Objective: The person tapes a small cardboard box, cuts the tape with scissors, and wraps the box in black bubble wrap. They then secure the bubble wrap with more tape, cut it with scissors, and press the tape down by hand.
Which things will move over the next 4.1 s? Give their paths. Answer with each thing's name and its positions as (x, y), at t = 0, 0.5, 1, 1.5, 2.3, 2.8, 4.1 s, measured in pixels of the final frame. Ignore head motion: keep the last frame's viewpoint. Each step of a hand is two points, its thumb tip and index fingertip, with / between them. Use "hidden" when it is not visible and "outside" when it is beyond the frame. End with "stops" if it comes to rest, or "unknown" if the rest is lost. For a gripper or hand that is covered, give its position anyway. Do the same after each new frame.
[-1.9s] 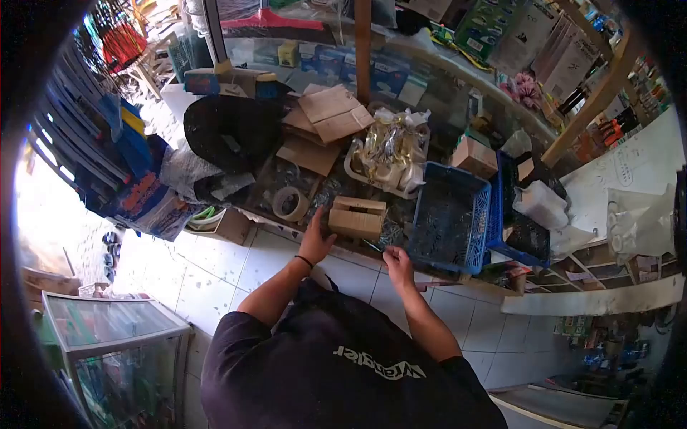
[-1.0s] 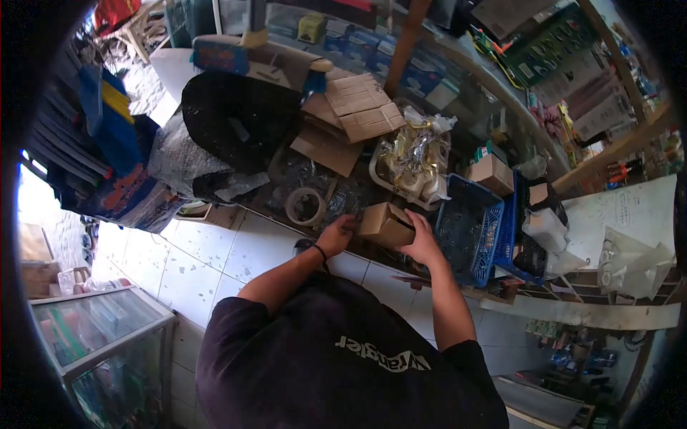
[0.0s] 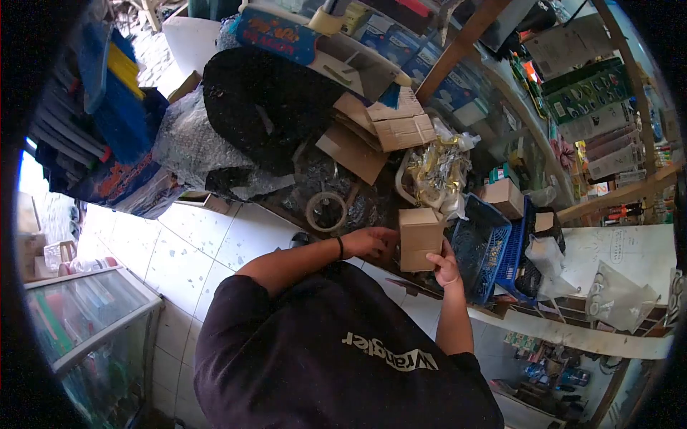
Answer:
small cardboard box: (421, 239) (403, 236) (406, 228) stops
roll of clear tape: (326, 211) (326, 211) (325, 209) (352, 249) (375, 284) (366, 264) (406, 225)
left hand: (387, 248)/(397, 235) (330, 223)/(319, 229) (298, 235)/(286, 235) (346, 250)/(338, 234) (373, 275)/(367, 274) (362, 251)/(368, 246) (395, 223)/(397, 202)
right hand: (429, 257)/(433, 233) (409, 255)/(430, 227) (321, 239)/(323, 225) (366, 266)/(364, 259) (402, 302)/(397, 292) (386, 281)/(384, 273) (422, 253)/(419, 240)

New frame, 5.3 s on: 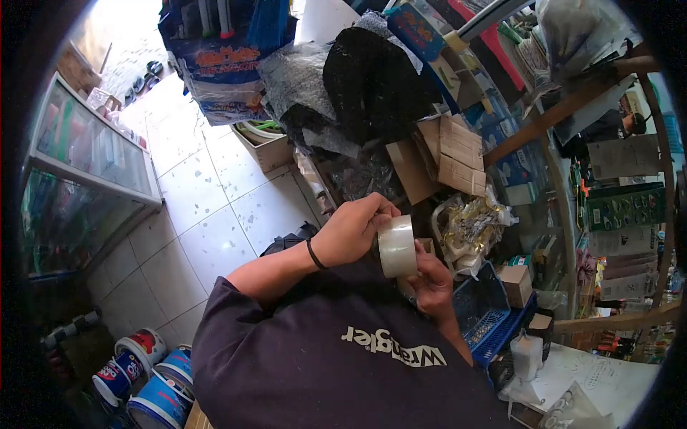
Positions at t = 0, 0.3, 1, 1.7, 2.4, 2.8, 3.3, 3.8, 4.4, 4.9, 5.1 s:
roll of clear tape: (396, 246) (406, 238) (399, 245) (386, 237) (396, 257) (397, 255) (394, 248) (366, 229) (359, 225) (387, 250) (411, 268)
black-handled scissors: hidden hidden hidden hidden hidden hidden hidden hidden (368, 204) (400, 212) (437, 244)
left hand: (385, 215)/(388, 212) (404, 205)/(404, 204) (414, 226)/(413, 221) (399, 213)/(405, 208) (415, 229)/(415, 225) (424, 234)/(424, 226) (414, 233)/(411, 223) (376, 205)/(375, 196) (368, 197)/(363, 192) (399, 220)/(394, 213) (433, 241)/(427, 233)
right hand: (406, 276)/(408, 263) (410, 271)/(414, 254) (423, 258)/(424, 251) (415, 229)/(415, 219) (429, 243)/(432, 234) (428, 237)/(433, 231) (442, 221)/(437, 227) (373, 215)/(381, 214) (364, 219)/(375, 214) (405, 230)/(396, 221) (431, 263)/(424, 244)

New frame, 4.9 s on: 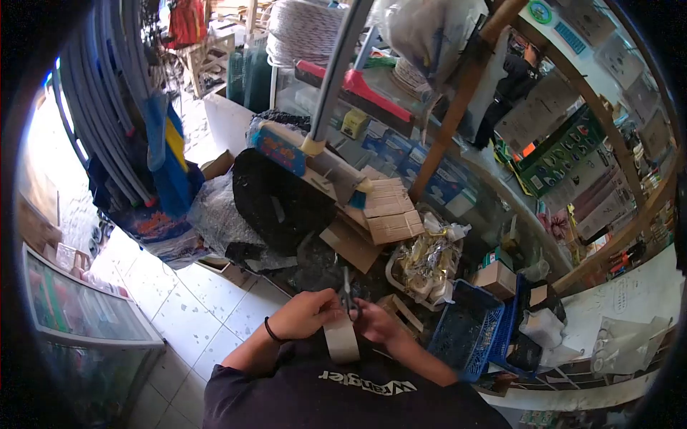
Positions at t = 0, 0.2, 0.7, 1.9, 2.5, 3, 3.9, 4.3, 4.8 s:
roll of clear tape: (340, 339) (366, 344) (406, 358) (428, 338) (438, 342) (437, 341) (433, 332) (432, 342) (430, 341)
black-handled scissors: (348, 295) (387, 308) (414, 309) (425, 289) (444, 287) (463, 295) (442, 298) (452, 310) (457, 315)
left hand: (339, 314)/(333, 309) (373, 317)/(367, 312) (418, 338)/(415, 332) (434, 318)/(432, 313) (449, 312)/(445, 311) (448, 311)/(447, 311) (440, 312)/(440, 309) stops
right hand: (358, 308)/(348, 303) (389, 325)/(378, 312) (406, 323)/(405, 309) (417, 303)/(416, 291) (430, 309)/(429, 290) (453, 306)/(456, 290) (436, 305)/(429, 295) (438, 323)/(439, 307) (446, 338)/(446, 315)

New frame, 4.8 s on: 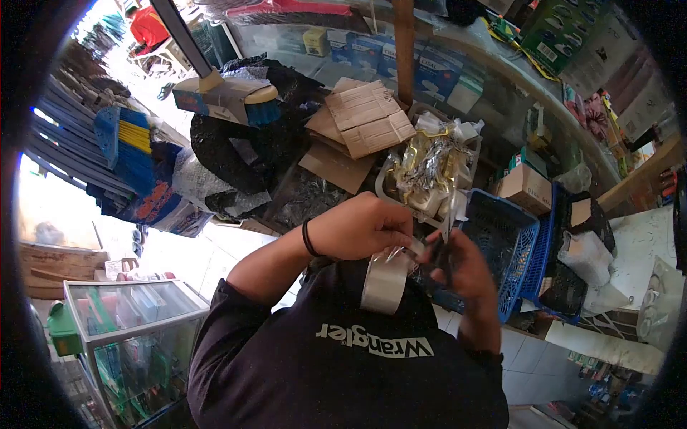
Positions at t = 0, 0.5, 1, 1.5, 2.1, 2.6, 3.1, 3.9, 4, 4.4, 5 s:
roll of clear tape: (384, 283) (386, 282) (384, 279) (384, 281) (386, 281) (385, 283) (386, 283) (384, 281) (385, 280) (384, 279) (351, 295)
black-handled scissors: (444, 241) (438, 274) (438, 264) (438, 265) (439, 264) (439, 265) (438, 266) (430, 260) (430, 260) (428, 259) (411, 262)
left hand: (403, 242)/(402, 239) (410, 240)/(408, 237) (409, 239)/(406, 234) (408, 239)/(407, 234) (411, 243)/(408, 239) (411, 243)/(410, 240) (414, 240)/(411, 237) (411, 242)/(405, 235) (411, 241)/(406, 234) (409, 240)/(404, 236) (366, 227)/(366, 248)
right hand: (427, 276)/(430, 240) (460, 301)/(449, 269) (461, 293)/(449, 259) (460, 293)/(448, 261) (466, 282)/(449, 259) (459, 292)/(448, 261) (465, 296)/(454, 266) (447, 283)/(435, 254) (447, 282)/(436, 254) (447, 278)/(435, 253) (444, 274)/(422, 253)

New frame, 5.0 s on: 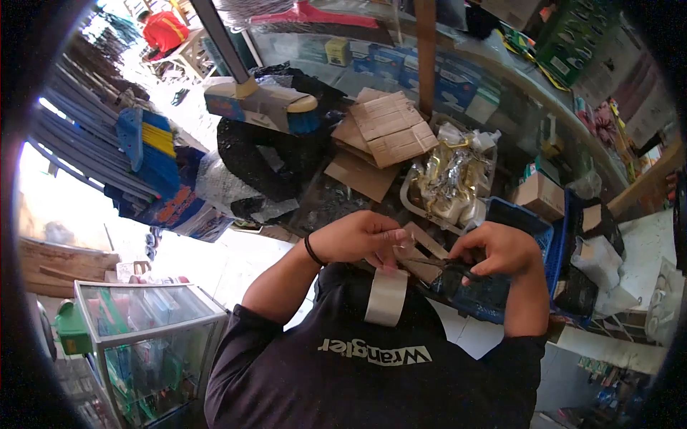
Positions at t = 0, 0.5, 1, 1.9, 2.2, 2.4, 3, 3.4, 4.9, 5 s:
roll of clear tape: (386, 297) (318, 288) (226, 268) (304, 231) (336, 223) stops
black-handled scissors: (442, 265) (365, 235) (340, 215) hidden hidden hidden hidden hidden hidden hidden
strip of clear tape: hidden hidden hidden (239, 215) (218, 236) (232, 238) (305, 264) (412, 271) (444, 253) (444, 254)
left hand: (405, 232)/(402, 252) (305, 227)/(319, 246) (199, 223)/(223, 236) (227, 214)/(231, 195) (230, 243)/(205, 199) (245, 250)/(224, 204) (313, 280)/(321, 241) (401, 288)/(424, 261) (433, 258)/(434, 233) (432, 257)/(433, 233)
right hand: (473, 275)/(452, 256) (375, 256)/(374, 237) (343, 230)/(348, 222) (289, 250)/(296, 246) (321, 238)/(325, 234) (283, 242)/(286, 240) (319, 272)/(314, 272) (436, 274)/(426, 271) (459, 257)/(460, 259) (458, 257)/(459, 259)

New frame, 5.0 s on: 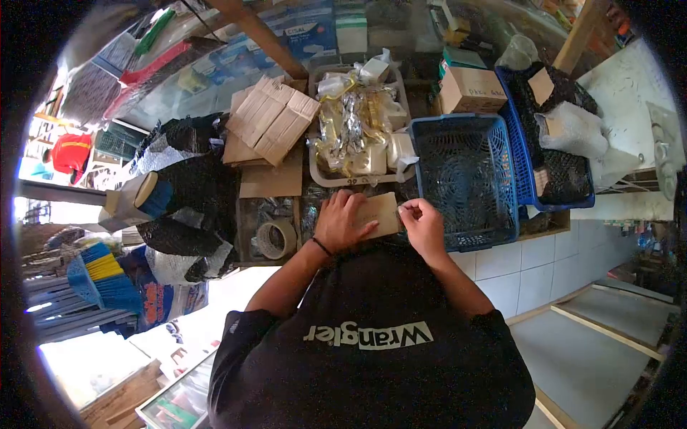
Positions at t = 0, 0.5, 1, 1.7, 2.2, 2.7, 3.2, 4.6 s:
small cardboard box: (376, 217) (375, 217) (374, 217) (376, 216) (377, 216) (377, 216) (372, 216) (361, 216)
right hand: (402, 209)/(405, 209) (400, 210)/(404, 209) (398, 211)/(403, 210) (398, 210)/(408, 202) (396, 210)/(408, 200) (399, 219)/(406, 214) (400, 209)/(403, 211) (392, 206)/(391, 209)

